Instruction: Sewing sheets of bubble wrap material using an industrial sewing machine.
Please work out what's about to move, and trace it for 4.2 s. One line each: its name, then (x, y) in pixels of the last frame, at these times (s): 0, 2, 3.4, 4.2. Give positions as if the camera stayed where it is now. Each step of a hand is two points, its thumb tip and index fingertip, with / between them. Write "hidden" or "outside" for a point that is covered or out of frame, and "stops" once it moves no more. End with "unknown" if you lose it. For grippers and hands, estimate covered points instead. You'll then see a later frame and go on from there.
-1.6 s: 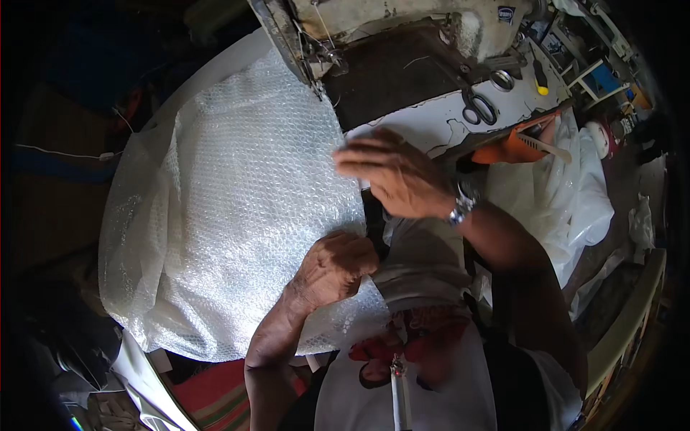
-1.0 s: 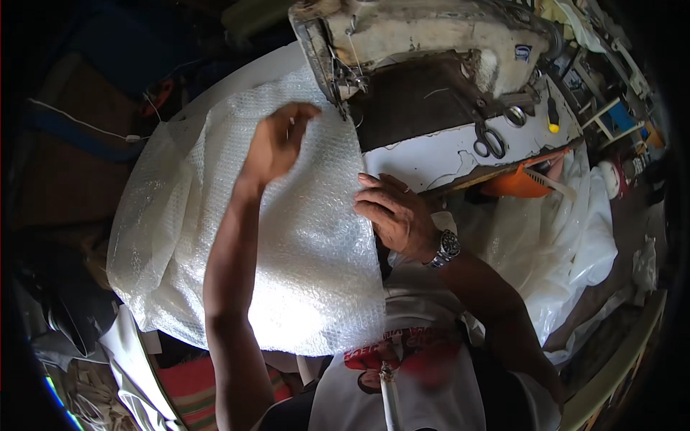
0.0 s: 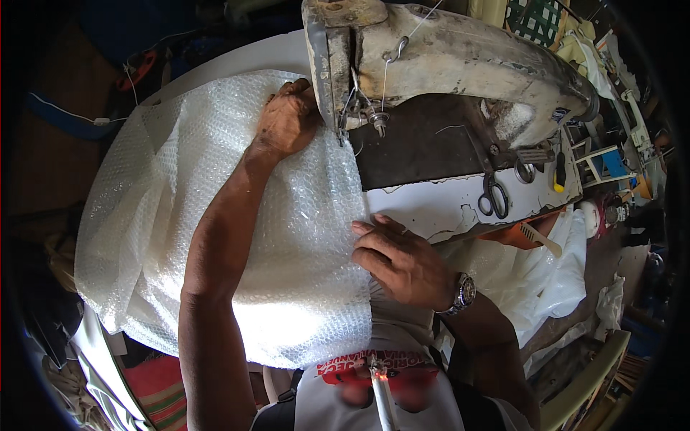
bubble wrap sheet: (237, 221) (246, 284) (215, 240) (239, 305)
left hand: (319, 117)/(326, 98) (354, 368)/(368, 362) (156, 201)/(152, 196) (198, 339)/(184, 302)
right hand: (372, 267)/(361, 257) (382, 281)/(374, 268) (317, 323)/(296, 319) (366, 307)/(367, 281)

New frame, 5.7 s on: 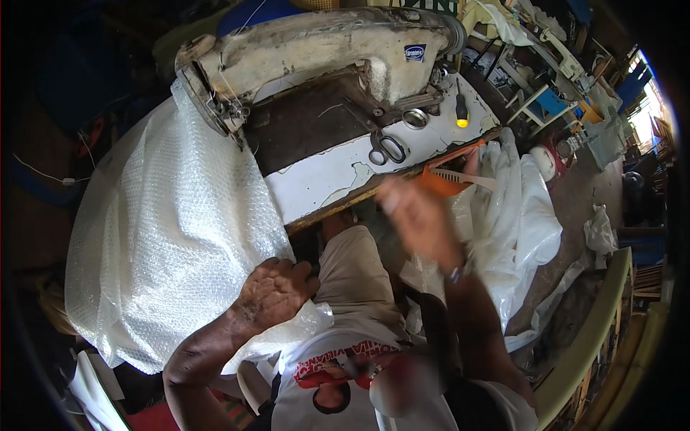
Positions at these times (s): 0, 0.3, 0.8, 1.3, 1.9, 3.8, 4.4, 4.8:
bubble wrap sheet: (183, 242) (172, 229) (163, 237) (168, 236) (170, 236) (166, 204) (163, 204) (158, 220)
small round metal tin: (415, 119) (407, 124) (391, 133) (400, 133) stops
left hand: (305, 293)/(304, 287) (306, 284)/(307, 279) (304, 286)/(303, 281) (303, 287)/(302, 283) (212, 147)/(214, 143) (220, 102)/(215, 95) (215, 92)/(212, 83) (192, 93)/(184, 87)
right hand: (384, 209)/(380, 197) (411, 124)/(414, 111) (318, 150)/(307, 139) (295, 210)/(267, 205) (288, 231)/(272, 226) (267, 184)/(256, 183) (265, 166)/(248, 166) (259, 159)/(241, 155)

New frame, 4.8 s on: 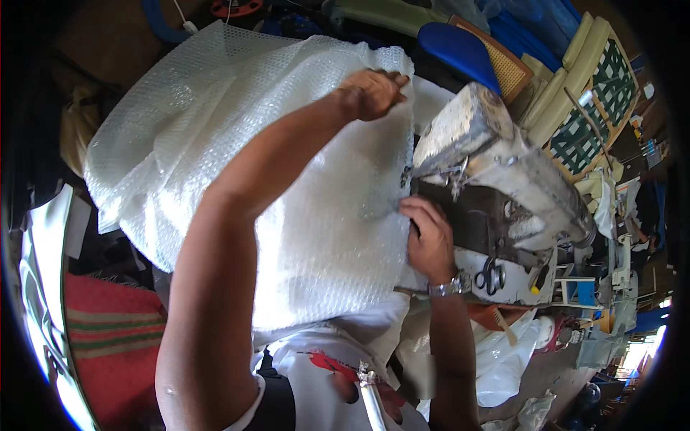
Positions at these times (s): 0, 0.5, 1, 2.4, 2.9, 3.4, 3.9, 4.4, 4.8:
bubble wrap sheet: (270, 172) (263, 183) (293, 223) (304, 245) (308, 237) (321, 220) (323, 213) (317, 199) (301, 188)
left hand: (399, 102)/(392, 85) (203, 125)/(191, 104) (295, 202)/(299, 140) (333, 300)/(361, 279) (360, 319)/(379, 305) (355, 315)/(372, 303) (350, 313)/(369, 302) (353, 313)/(371, 302) (357, 315)/(374, 303)
right hand: (414, 226)/(405, 211) (368, 330)/(368, 311) (334, 333)/(329, 317) (323, 371)/(344, 364) (325, 366)/(339, 356) (501, 292)/(508, 281) (510, 316)/(518, 308) (503, 292)/(512, 284) (479, 285)/(488, 269)

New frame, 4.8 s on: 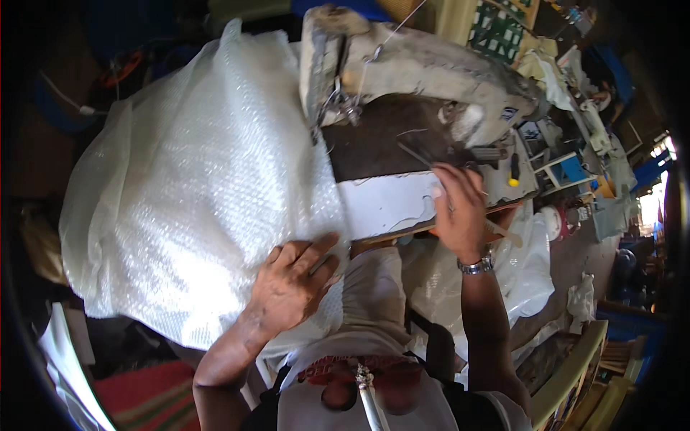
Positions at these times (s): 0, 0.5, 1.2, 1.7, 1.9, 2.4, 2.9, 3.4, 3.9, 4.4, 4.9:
bubble wrap sheet: (205, 194) (205, 205) (258, 211) (222, 242) (218, 211) (206, 195) (210, 181) (202, 166) (204, 161) (213, 187) (185, 206)
left hand: (324, 283)/(331, 263) (326, 284)/(330, 264) (315, 291)/(323, 272) (251, 141)/(249, 136) (295, 106)/(289, 87) (291, 122)/(287, 112) (286, 114)/(289, 100) (278, 85)/(280, 75) (277, 74)/(277, 65) (164, 156)/(159, 149) (129, 209)/(115, 193)
right hand: (434, 190)/(435, 170) (351, 194)/(324, 177) (332, 263)/(319, 242) (332, 262)/(322, 251) (345, 254)/(335, 245) (346, 254)/(332, 246) (342, 239)/(330, 229) (332, 196)/(317, 185) (329, 172)/(318, 163) (376, 244)/(370, 237) (288, 318)/(277, 311)

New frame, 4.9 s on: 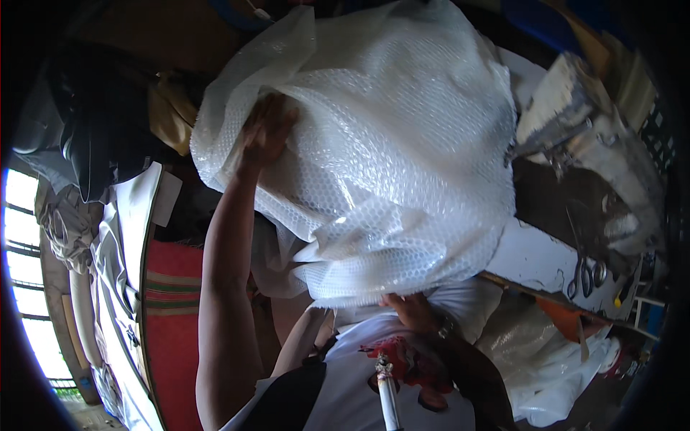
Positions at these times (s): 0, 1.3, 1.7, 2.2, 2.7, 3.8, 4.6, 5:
bubble wrap sheet: (356, 151) (374, 157) (374, 167) (383, 169) (407, 180) (377, 149) (380, 163) (370, 159)
left hand: (291, 121)/(283, 99) (203, 192)/(192, 178) (227, 87)/(211, 74) (423, 193)/(466, 185) (470, 230)/(489, 228) (470, 226)/(488, 219) (464, 237)/(482, 230) (515, 108)/(521, 95)
right hand: (384, 302)/(378, 290) (445, 319)/(447, 314) (405, 328)/(408, 327) (403, 321)/(415, 318) (409, 326)/(419, 319) (591, 278)/(596, 266) (509, 226)/(500, 203) (490, 265)/(490, 236)

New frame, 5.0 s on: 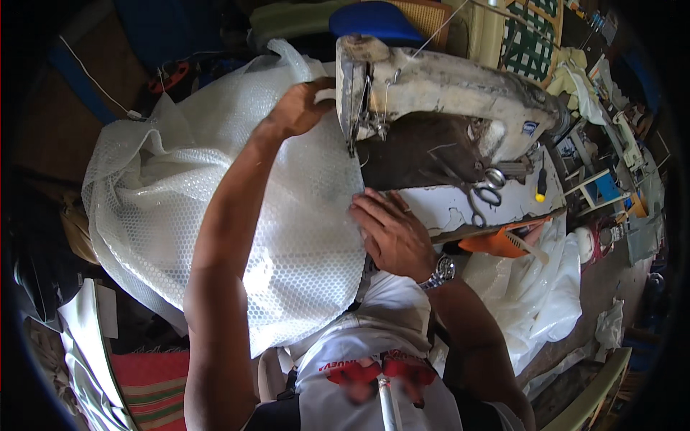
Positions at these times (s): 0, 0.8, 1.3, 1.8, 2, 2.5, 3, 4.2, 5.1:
bubble wrap sheet: (232, 199) (237, 183) (242, 172) (247, 172) (239, 181) (242, 193) (244, 227) (255, 202) (250, 194)
left hand: (332, 102)/(336, 89) (340, 141)/(345, 129) (335, 120)/(337, 111) (329, 107)/(329, 98) (325, 99)/(326, 89) (183, 241)/(172, 235) (181, 188)/(168, 172) (326, 171)/(344, 160) (337, 186)/(350, 174)
right hand: (369, 233)/(355, 210) (356, 230)/(353, 208) (355, 207)/(355, 185) (353, 192)/(357, 163) (354, 188)/(360, 160) (331, 315)/(339, 308) (362, 357)/(351, 351) (353, 219)/(358, 194) (373, 193)/(360, 177)

